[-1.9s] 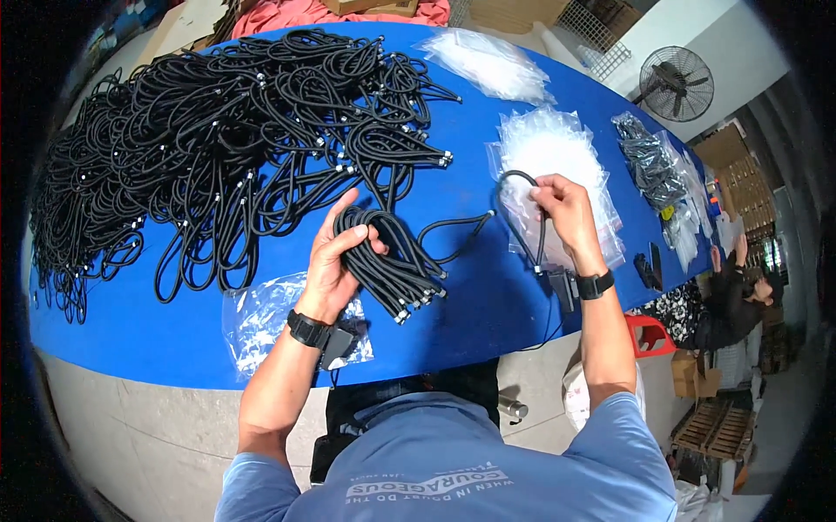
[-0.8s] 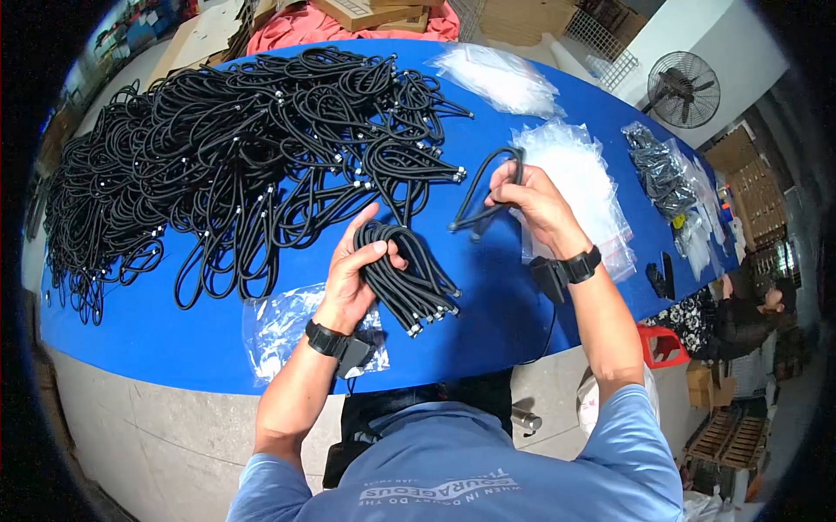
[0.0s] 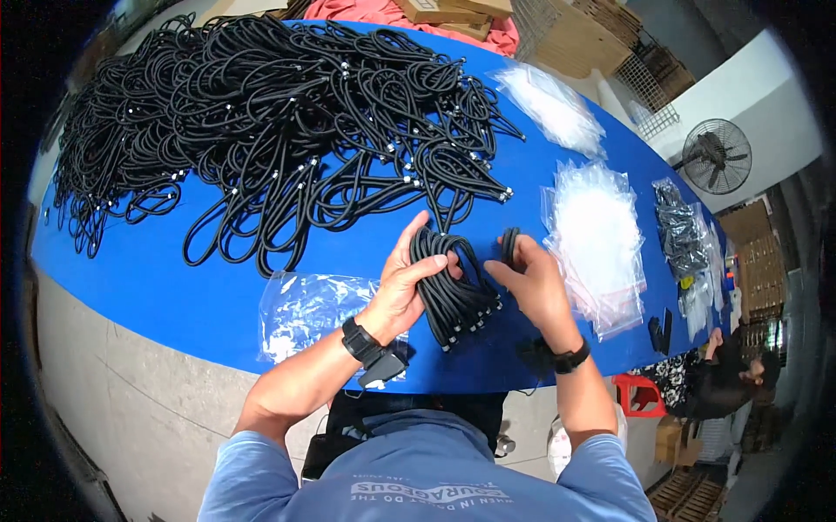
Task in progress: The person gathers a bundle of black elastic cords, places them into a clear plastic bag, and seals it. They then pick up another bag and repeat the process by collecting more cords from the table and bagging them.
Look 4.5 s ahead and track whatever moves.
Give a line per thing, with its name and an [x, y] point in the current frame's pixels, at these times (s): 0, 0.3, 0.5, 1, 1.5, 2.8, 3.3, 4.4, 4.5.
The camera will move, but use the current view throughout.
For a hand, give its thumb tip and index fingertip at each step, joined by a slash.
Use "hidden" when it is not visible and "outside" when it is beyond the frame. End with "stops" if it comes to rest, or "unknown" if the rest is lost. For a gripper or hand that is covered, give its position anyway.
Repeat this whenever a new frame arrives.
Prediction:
bundle of black elastic cords: [451, 287] [452, 288] [448, 285] [446, 287] [454, 286] [485, 270] [478, 273] [491, 296] [491, 297]
small bunch of black cord loops: [464, 174] [464, 174] [464, 174] [464, 174] [473, 173] [549, 279] [545, 272] hidden hidden
left hand: [443, 258]/[428, 215] [437, 254]/[422, 214] [438, 256]/[426, 216] [440, 256]/[420, 216] [449, 264]/[429, 219] [507, 288]/[461, 205] [506, 293]/[458, 216] [499, 319]/[467, 245] [499, 321]/[467, 246]
right hand: [492, 264]/[499, 254] [464, 272]/[461, 251] [465, 282]/[464, 248] [469, 267]/[461, 232] [465, 183]/[470, 169] [564, 282]/[567, 253] [539, 284]/[550, 252] [516, 318]/[525, 271] [514, 322]/[524, 274]

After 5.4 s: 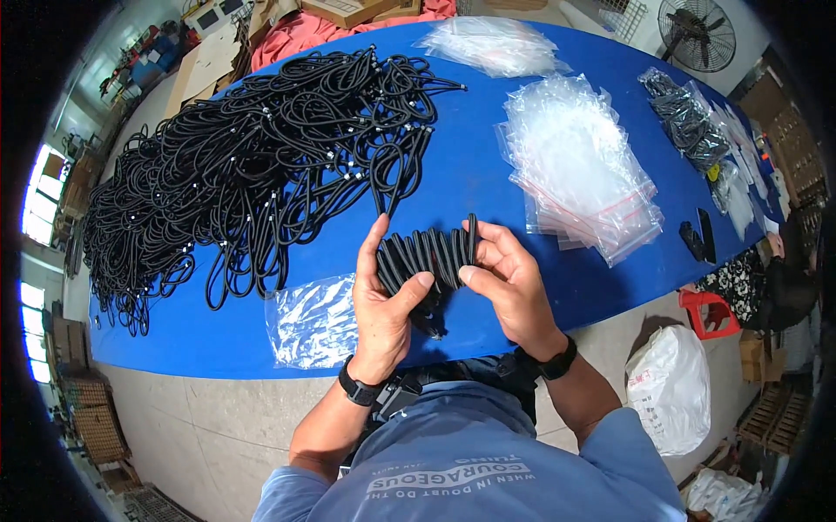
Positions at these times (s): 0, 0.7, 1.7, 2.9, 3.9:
right hand: [462, 274]/[463, 225] [460, 275]/[470, 221] [462, 257]/[477, 209] [450, 274]/[472, 217] [444, 281]/[481, 215]

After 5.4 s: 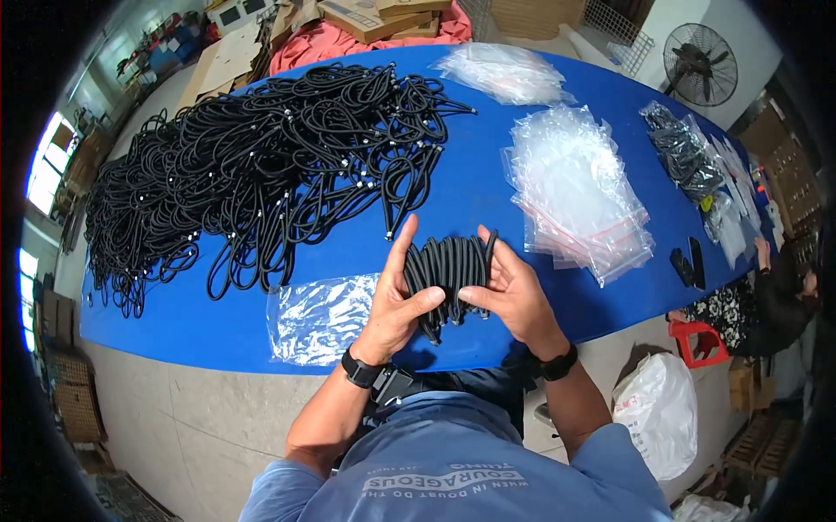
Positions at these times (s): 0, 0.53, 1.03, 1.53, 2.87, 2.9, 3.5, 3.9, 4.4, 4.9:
bundle of black elastic cords: [448, 268] [445, 269] [448, 264] [445, 259] [436, 252] [438, 252] [420, 248] [444, 244] [468, 254] [467, 255]
left hand: [445, 292]/[413, 221] [445, 289]/[414, 220] [448, 282]/[419, 218] [466, 289]/[415, 214] [455, 269]/[410, 203] [459, 272]/[411, 204] [427, 250]/[385, 188] [460, 257]/[407, 195] [454, 264]/[417, 210] [447, 257]/[433, 208]
right hand: [465, 293]/[477, 230] [467, 282]/[482, 227] [479, 266]/[478, 233] [474, 258]/[480, 231] [464, 244]/[462, 235] [465, 242]/[464, 233] [497, 238]/[495, 231] [483, 250]/[483, 238] [478, 269]/[475, 244] [473, 273]/[475, 235]

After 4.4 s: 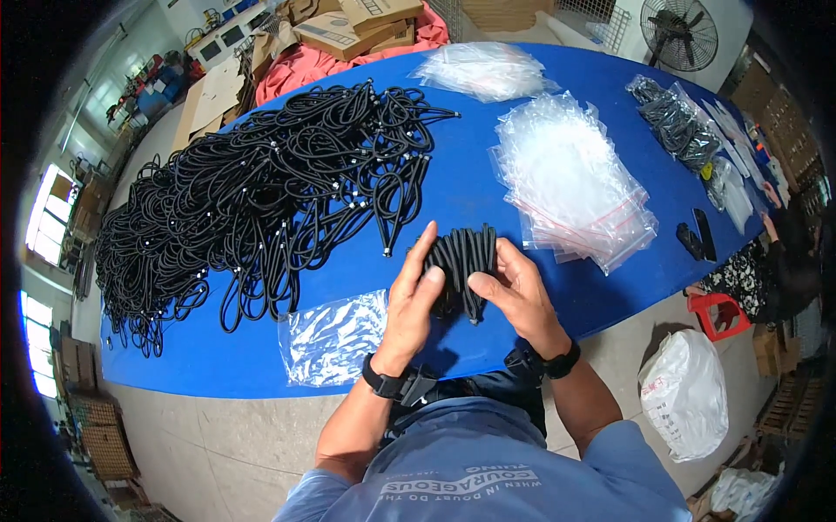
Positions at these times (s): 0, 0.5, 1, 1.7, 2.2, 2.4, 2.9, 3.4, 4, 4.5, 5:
bundle of black elastic cords: [461, 261] [460, 262] [459, 259] [462, 258] [463, 254] [463, 257] [465, 254] [466, 245] [462, 253] [465, 254] [472, 255]
left hand: [448, 273]/[406, 223] [439, 267]/[421, 219] [454, 276]/[431, 228] [436, 240]/[425, 209] [433, 248]/[423, 212] [431, 250]/[426, 215] [446, 266]/[427, 220] [448, 263]/[421, 220] [445, 250]/[430, 218] [426, 250]/[433, 218] [445, 298]/[419, 251]
right hand: [472, 275]/[467, 250] [468, 279]/[466, 240] [463, 274]/[466, 243] [470, 265]/[472, 233] [476, 261]/[477, 226] [468, 273]/[463, 236] [459, 282]/[463, 238] [473, 260]/[474, 226] [459, 280]/[451, 250] [447, 290]/[450, 251] [462, 286]/[459, 252]

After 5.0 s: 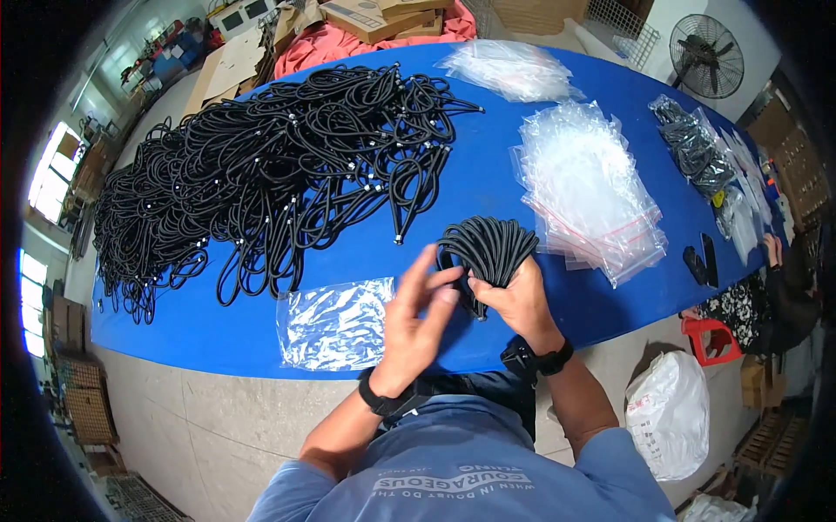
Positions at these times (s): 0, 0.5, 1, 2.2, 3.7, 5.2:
bundle of black elastic cords: [487, 252] [485, 275] [480, 288] [479, 252] [484, 270] [455, 272]
left hand: [456, 292]/[434, 241] [477, 303]/[479, 224] [473, 317]/[487, 270] [485, 290]/[447, 226] [504, 313]/[463, 228] [451, 284]/[450, 233]
right hand: [473, 282]/[474, 247] [481, 328]/[462, 280] [480, 330]/[464, 284] [466, 306]/[475, 250] [475, 277]/[506, 239] [459, 281]/[469, 252]

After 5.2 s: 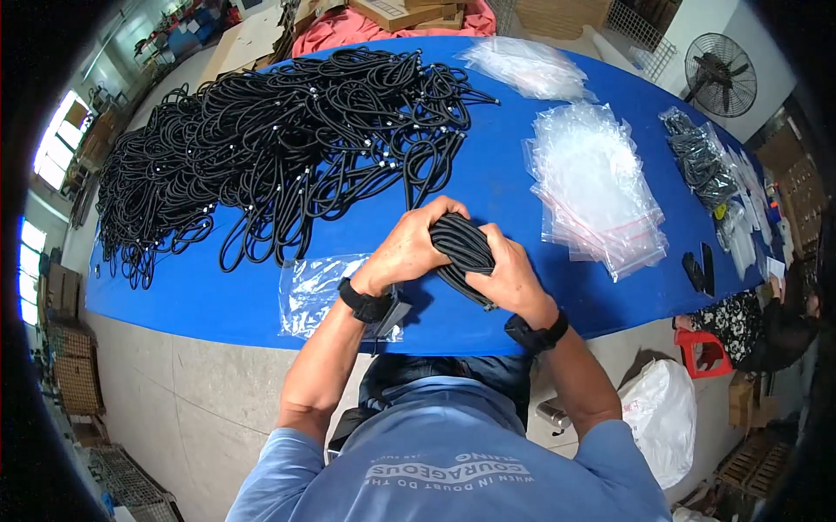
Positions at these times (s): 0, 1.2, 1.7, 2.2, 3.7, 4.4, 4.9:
bundle of black elastic cords: [462, 251] [456, 262] [466, 270] [485, 271] [488, 294] stops
clear plastic bag: [333, 298] [333, 298] [333, 298] [329, 297] [354, 280] [343, 265] [353, 258]
left hand: [458, 262]/[460, 213] [448, 246]/[454, 215] [441, 250]/[430, 221] [391, 294]/[369, 290] [406, 316]/[401, 304] [409, 302]/[379, 265] [402, 297]/[401, 286]
right hand: [465, 260]/[478, 232] [457, 294]/[452, 233] [465, 297]/[451, 250] [492, 296]/[472, 260] [498, 326]/[478, 281] stops

